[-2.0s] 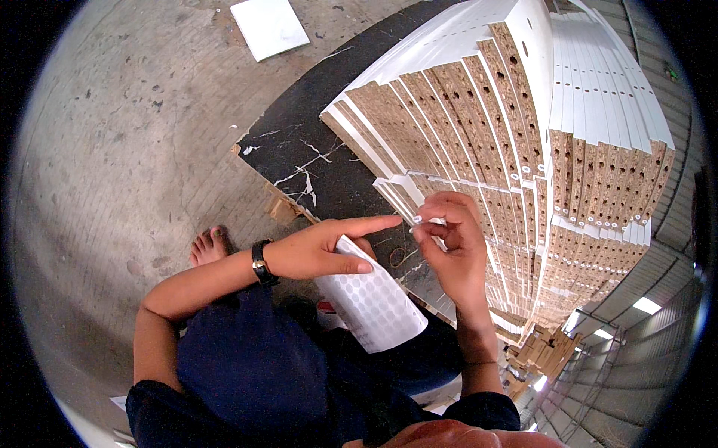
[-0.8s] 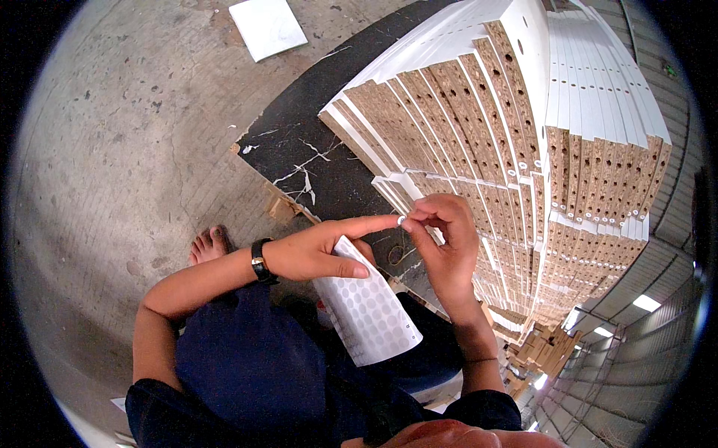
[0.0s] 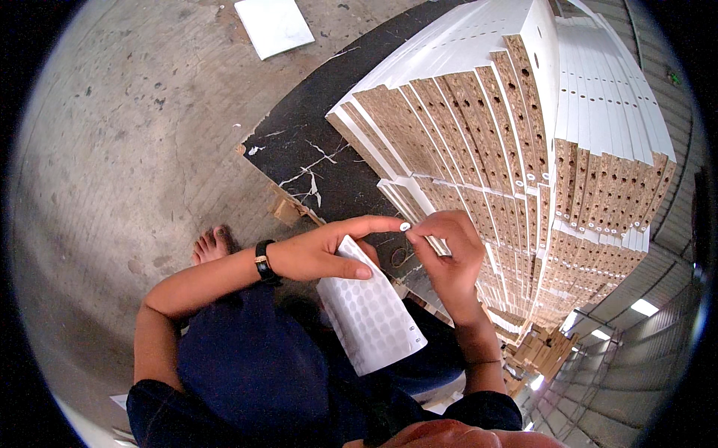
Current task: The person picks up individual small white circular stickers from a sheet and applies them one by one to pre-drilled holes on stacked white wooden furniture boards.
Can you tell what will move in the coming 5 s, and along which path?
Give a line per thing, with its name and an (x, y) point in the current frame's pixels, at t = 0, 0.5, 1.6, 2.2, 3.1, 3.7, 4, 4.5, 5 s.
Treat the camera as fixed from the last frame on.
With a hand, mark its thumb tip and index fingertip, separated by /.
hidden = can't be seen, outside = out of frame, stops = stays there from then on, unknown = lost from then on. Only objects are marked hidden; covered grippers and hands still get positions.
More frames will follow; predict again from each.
white sticker sheet: (370, 311) (364, 302) (372, 305) (374, 303) (377, 261) (370, 229) (369, 216) (362, 216) (363, 220)
small round white sticker: (405, 226) (401, 208) (411, 224) (414, 227) (492, 187) stops
left hand: (372, 278)/(399, 223) (367, 256)/(393, 212) (376, 274)/(401, 225) (380, 276)/(403, 227) (373, 232)/(386, 197) (356, 210)/(371, 198) (350, 201)/(366, 193) (347, 196)/(361, 189) (346, 191)/(357, 184)
right hand: (410, 238)/(418, 231) (500, 208)/(509, 210) (513, 207)/(515, 229) (411, 234)/(419, 226) (484, 193)/(489, 199) (437, 211)/(447, 199) (404, 215)/(410, 198) (402, 211)/(409, 204) (475, 190)/(478, 193)

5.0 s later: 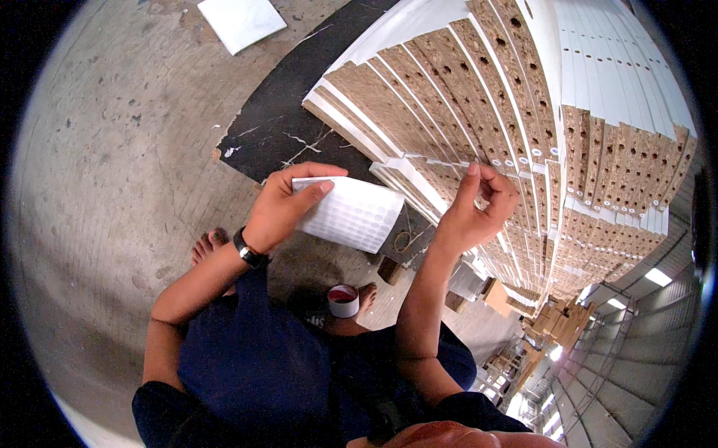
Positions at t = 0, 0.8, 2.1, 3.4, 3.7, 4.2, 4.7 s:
white sticker sheet: (350, 213) (351, 222) (327, 149) (320, 216) (322, 220) (326, 230) (330, 230)
left hand: (328, 184)/(340, 173) (331, 196)/(345, 186) (341, 223)/(369, 188) (314, 177)/(304, 184) (318, 181)/(311, 186) (328, 194)/(327, 199) (321, 193)/(327, 199)
right hand: (473, 168)/(477, 172) (483, 168)/(489, 184) (349, 186)/(365, 153) (334, 214)/(345, 181) (348, 213)/(352, 195) (341, 199)/(342, 178) (337, 196)/(334, 183)

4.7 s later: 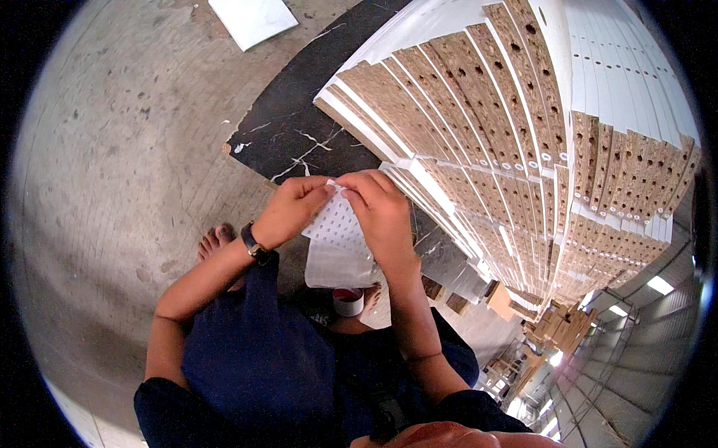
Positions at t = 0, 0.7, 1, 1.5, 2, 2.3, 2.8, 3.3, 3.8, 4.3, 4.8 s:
left hand: (331, 191)/(337, 197) (317, 178)/(334, 166) (319, 182)/(336, 171) (315, 185)/(332, 171) (315, 189)/(334, 174) (314, 186)/(332, 172) (319, 187)/(337, 173) stops
right hand: (347, 194)/(345, 181) (447, 171)/(451, 173) (466, 168)/(468, 173) (472, 164)/(470, 181) (452, 162)/(468, 169) (459, 162)/(466, 175) (445, 166)/(460, 172) (448, 162)/(457, 166) (431, 159)/(443, 160) (439, 158)/(446, 161) (441, 167)/(438, 173)

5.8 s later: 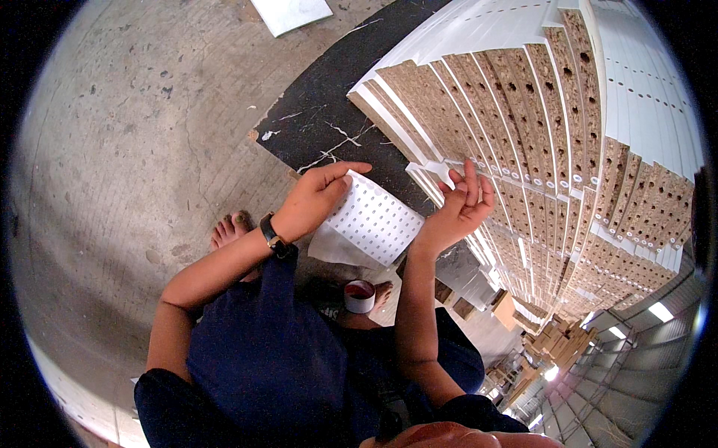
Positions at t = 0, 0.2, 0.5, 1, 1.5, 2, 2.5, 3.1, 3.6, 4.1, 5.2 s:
left hand: (347, 182)/(364, 173) (347, 181)/(363, 172) (344, 180)/(362, 170) (338, 171)/(356, 159) (340, 172)/(359, 161) (343, 171)/(362, 161) (345, 177)/(364, 169) (345, 176)/(364, 166) (348, 179)/(368, 170) (349, 181)/(369, 172) (345, 188)/(367, 178)
right hand: (465, 183)/(479, 176) (469, 186)/(482, 177) (468, 186)/(481, 178) (468, 187)/(476, 176) (457, 179)/(462, 174) (466, 185)/(472, 177) (450, 186)/(469, 173) (432, 192)/(462, 166) (434, 193)/(466, 164) (440, 193)/(454, 171) (422, 189)/(443, 166)

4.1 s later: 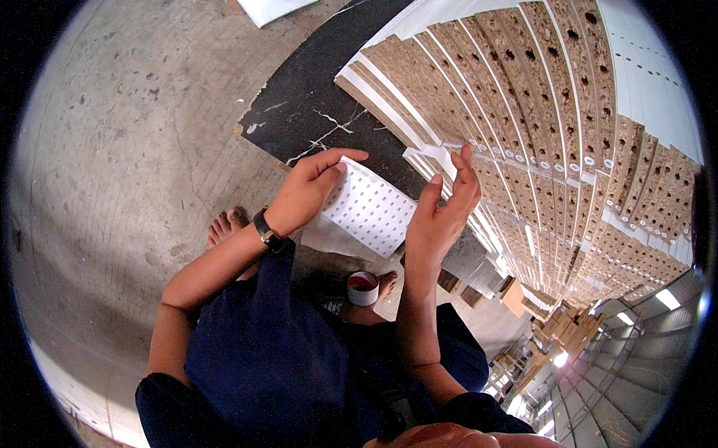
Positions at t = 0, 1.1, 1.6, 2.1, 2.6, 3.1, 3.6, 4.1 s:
white sticker sheet: (366, 209) (357, 218) (370, 229) (366, 230) (352, 226) stops
left hand: (342, 170)/(363, 160) (338, 178)/(361, 167) (342, 193)/(365, 179) (348, 193)/(368, 183) (336, 190)/(354, 182) (332, 186)/(352, 178) stops
right hand: (439, 180)/(454, 155) (420, 177)/(442, 150) (448, 172)/(453, 158) (435, 166)/(462, 143) (424, 161)/(448, 138) (502, 197)/(488, 190) (496, 200)/(480, 186) (505, 195)/(482, 172)

